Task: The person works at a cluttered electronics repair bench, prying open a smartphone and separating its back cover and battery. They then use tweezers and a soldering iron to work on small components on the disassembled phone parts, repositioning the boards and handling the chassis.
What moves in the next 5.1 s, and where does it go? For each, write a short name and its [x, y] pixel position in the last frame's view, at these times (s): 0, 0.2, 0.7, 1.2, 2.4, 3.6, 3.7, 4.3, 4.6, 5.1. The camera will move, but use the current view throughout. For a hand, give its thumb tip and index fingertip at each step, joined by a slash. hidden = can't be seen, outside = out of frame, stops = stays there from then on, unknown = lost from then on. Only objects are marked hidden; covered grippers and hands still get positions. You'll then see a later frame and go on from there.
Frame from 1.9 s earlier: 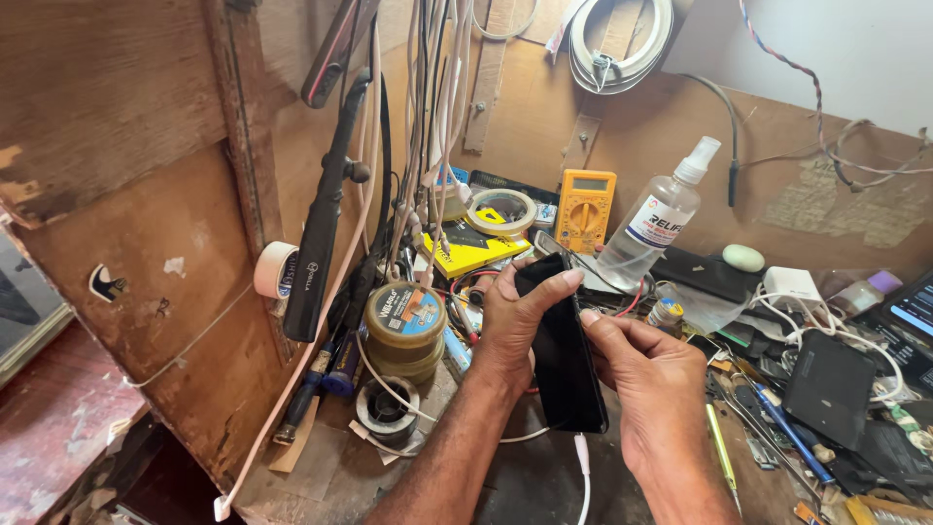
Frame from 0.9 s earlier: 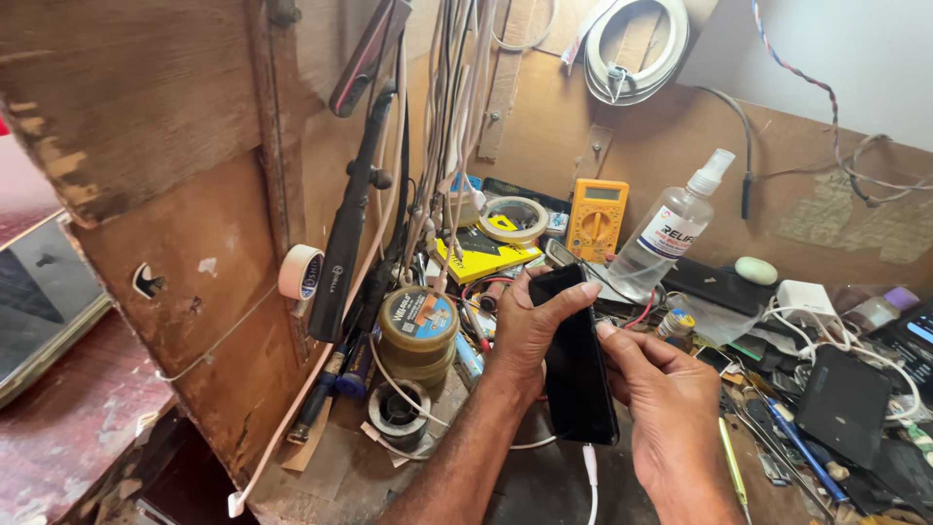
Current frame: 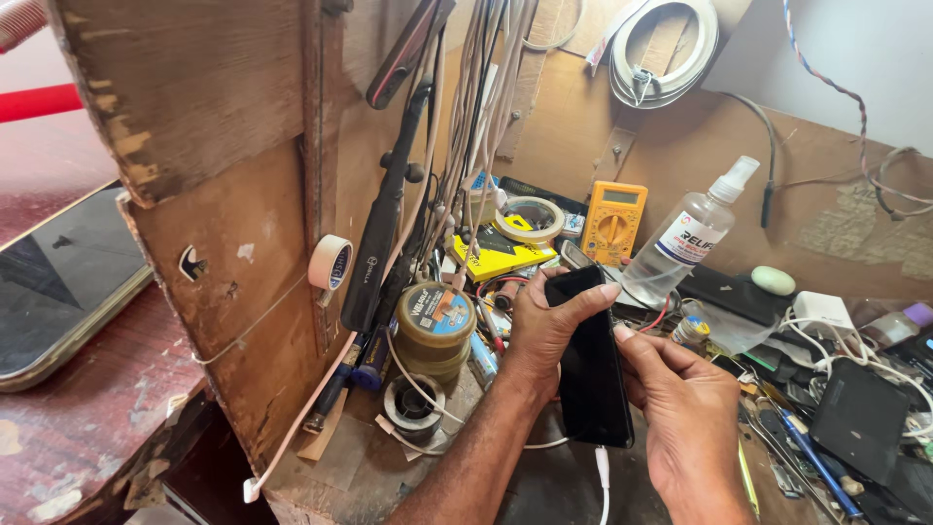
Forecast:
black smartphone with exposed orange battery: [590, 359] [584, 362] [596, 369] [595, 381] [782, 448] [779, 432] [789, 427] [777, 382] [802, 371] [871, 368]
white charging cable: [605, 486] [597, 489] [611, 497] [609, 513] outside outside outside outside stops
left hand: [608, 290]/[582, 274] [601, 295]/[575, 278] [616, 302]/[587, 283] [613, 313]/[586, 293] [684, 303]/[759, 340] [760, 315]/[776, 333] [790, 323]/[769, 323] [754, 295]/[768, 299] [771, 287]/[806, 285] [847, 285]/[870, 281]
right hand: [627, 335]/[619, 334] [621, 339]/[613, 336] [633, 345]/[625, 344] [632, 357]/[623, 353] [850, 488]/[811, 471] [824, 457]/[799, 447] [834, 443]/[806, 426] outside/[889, 388] [877, 398]/[829, 403] outside/[899, 409]

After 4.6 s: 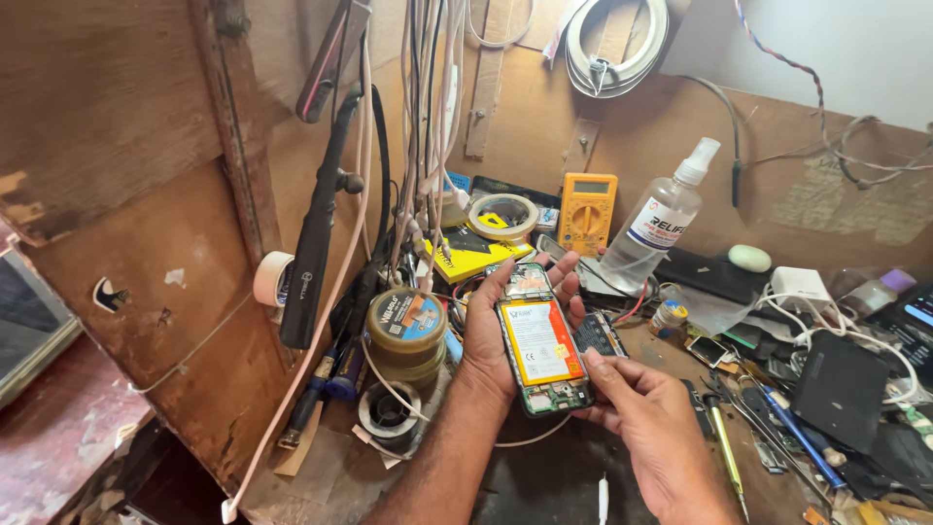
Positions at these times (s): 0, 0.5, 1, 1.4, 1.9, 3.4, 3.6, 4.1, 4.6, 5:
black smartphone with exposed orange battery: [541, 338] [614, 328] [700, 332] [835, 340] [857, 337] [861, 264] [846, 262] [819, 253] [791, 241] [770, 246]
white charging cable: [604, 502] [604, 502] [604, 502] [604, 502] outside outside outside outside [929, 410] [897, 409]
left hand: [509, 259]/[546, 254] [584, 250]/[614, 243] [715, 303]/[710, 312] [905, 407]/[868, 361] [923, 404]/[881, 366] [930, 303]/[885, 277] [913, 298]/[870, 278] [880, 292]/[832, 273] [843, 271]/[808, 257] [818, 273]/[788, 261]
right hand: [598, 357]/[572, 366] [678, 356]/[651, 364] [761, 378]/[743, 374] [905, 389]/[872, 395] outside outside outside [924, 330]/[921, 323] [888, 302]/[885, 298] [858, 303]/[857, 297]

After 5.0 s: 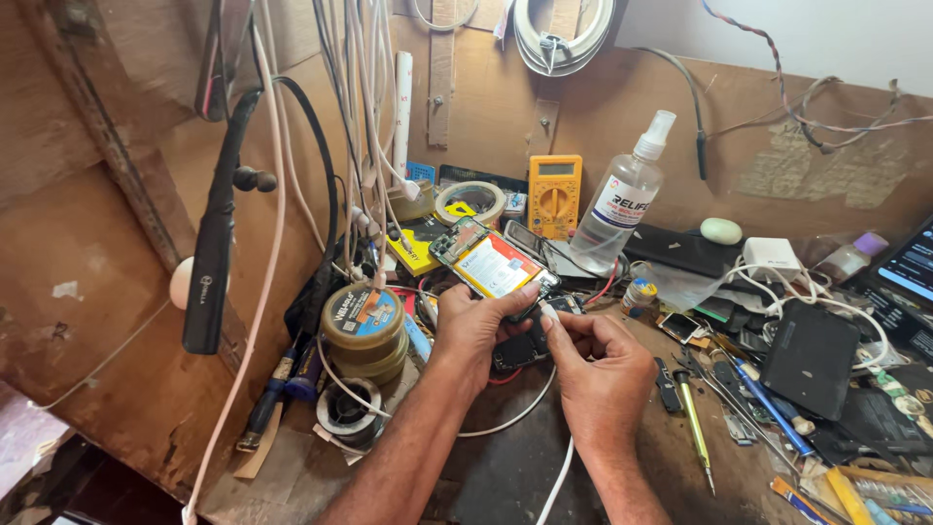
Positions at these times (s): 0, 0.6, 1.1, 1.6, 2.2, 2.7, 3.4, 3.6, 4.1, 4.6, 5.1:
black smartphone with exposed orange battery: [494, 264] [493, 277] [457, 278] [415, 285] [367, 259] [369, 253] [406, 248] stops
white charging cable: [571, 430] [569, 440] [546, 432] [556, 425] [528, 391] [530, 386] [540, 383] [540, 386] [537, 388] [536, 386] [533, 381]
left hand: [531, 291]/[519, 277] [529, 311]/[515, 292] [492, 313]/[482, 294] [458, 327]/[443, 300] [348, 267]/[378, 275] [359, 299]/[370, 250] [388, 298]/[385, 250] [390, 297]/[387, 249] [385, 297]/[384, 251] stops
right hand: [551, 322]/[557, 315] [539, 341]/[545, 337] [499, 338]/[507, 335] [425, 383]/[486, 303] [379, 323]/[407, 262] [424, 306]/[421, 284] [443, 292]/[427, 295] [448, 292]/[428, 296] [443, 291]/[421, 294] [443, 289]/[420, 295] [435, 286]/[413, 290]

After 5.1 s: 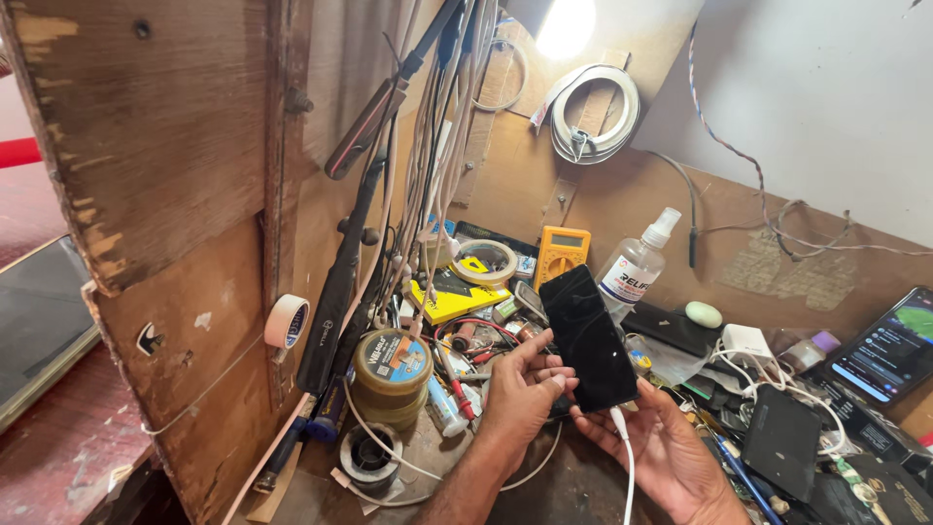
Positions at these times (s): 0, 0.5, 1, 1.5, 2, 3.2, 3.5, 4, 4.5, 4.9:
white charging cable: [631, 465] [631, 465] [632, 464] [630, 461] [633, 462] [630, 463] [626, 460] [628, 468] [625, 458] [617, 451]
left hand: [560, 380]/[549, 333] [557, 378]/[549, 333] [557, 378]/[550, 333] [559, 375]/[549, 331] [563, 377]/[553, 332] [556, 376]/[552, 332] [554, 373]/[550, 330] [555, 374]/[548, 331] [551, 368]/[548, 328] [540, 362]/[540, 325]

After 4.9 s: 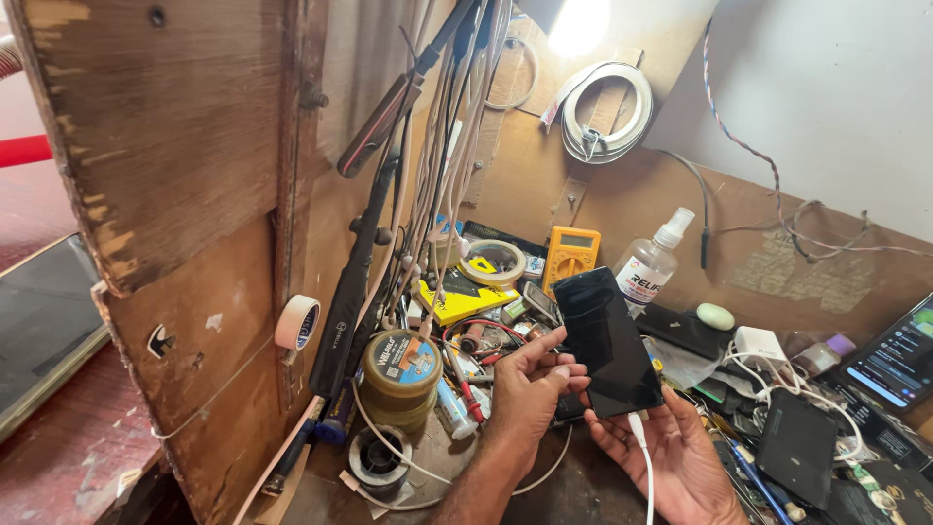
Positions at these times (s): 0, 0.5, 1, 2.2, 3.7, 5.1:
black smartphone with exposed orange battery: [606, 341] [606, 343] [609, 341] [662, 382] [663, 385] [638, 387]
white charging cable: [649, 467] [649, 471] [657, 469] [687, 519] [668, 515] outside
left hand: [565, 370]/[564, 331] [565, 373]/[563, 334] [567, 362]/[570, 336] [669, 394]/[659, 381] [670, 403]/[661, 372] [640, 414]/[632, 373]
right hand: [670, 386]/[620, 380] [668, 388]/[618, 383] [670, 379]/[623, 379] [747, 454]/[740, 440] [683, 430]/[675, 421] [720, 437]/[689, 441]

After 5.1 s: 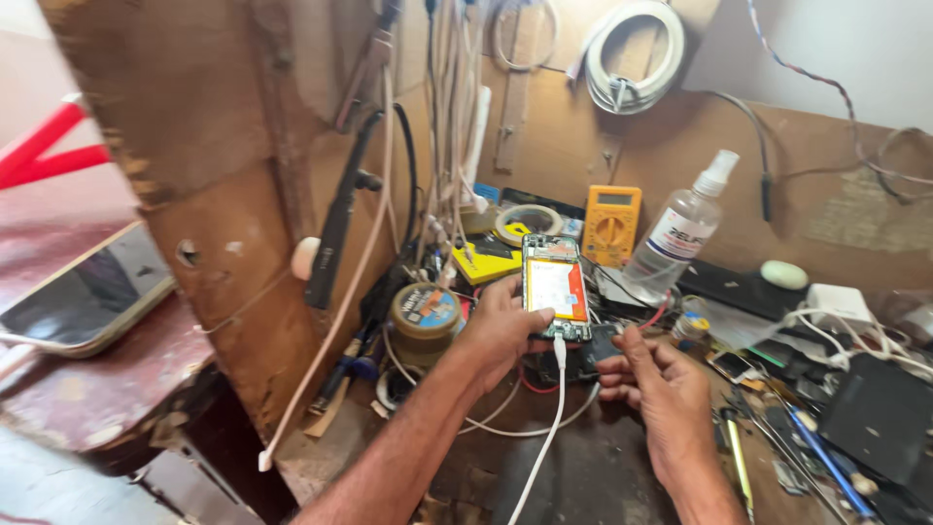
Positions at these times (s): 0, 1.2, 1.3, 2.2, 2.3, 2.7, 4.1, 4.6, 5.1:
black smartphone with exposed orange battery: [555, 289] [441, 299] [438, 302] [422, 301] [424, 301] [430, 301] [368, 263] stops
white charging cable: [554, 429] [391, 470] [380, 464] [325, 472] [321, 474] [329, 486] [278, 468] stops
left hand: [551, 314]/[554, 277] [415, 308]/[420, 311] [411, 307]/[423, 314] [380, 299]/[386, 294] [389, 306]/[386, 293] [447, 355]/[385, 321] [511, 523]/[429, 365] [533, 346]/[527, 282] [554, 326]/[549, 267]
right hand: [635, 336]/[614, 347] [629, 371]/[608, 382] [621, 368]/[603, 380] [607, 368]/[590, 379] [606, 369]/[589, 379] [612, 372]/[597, 381] [594, 366]/[584, 372] [652, 313]/[654, 312] [674, 293]/[679, 299]

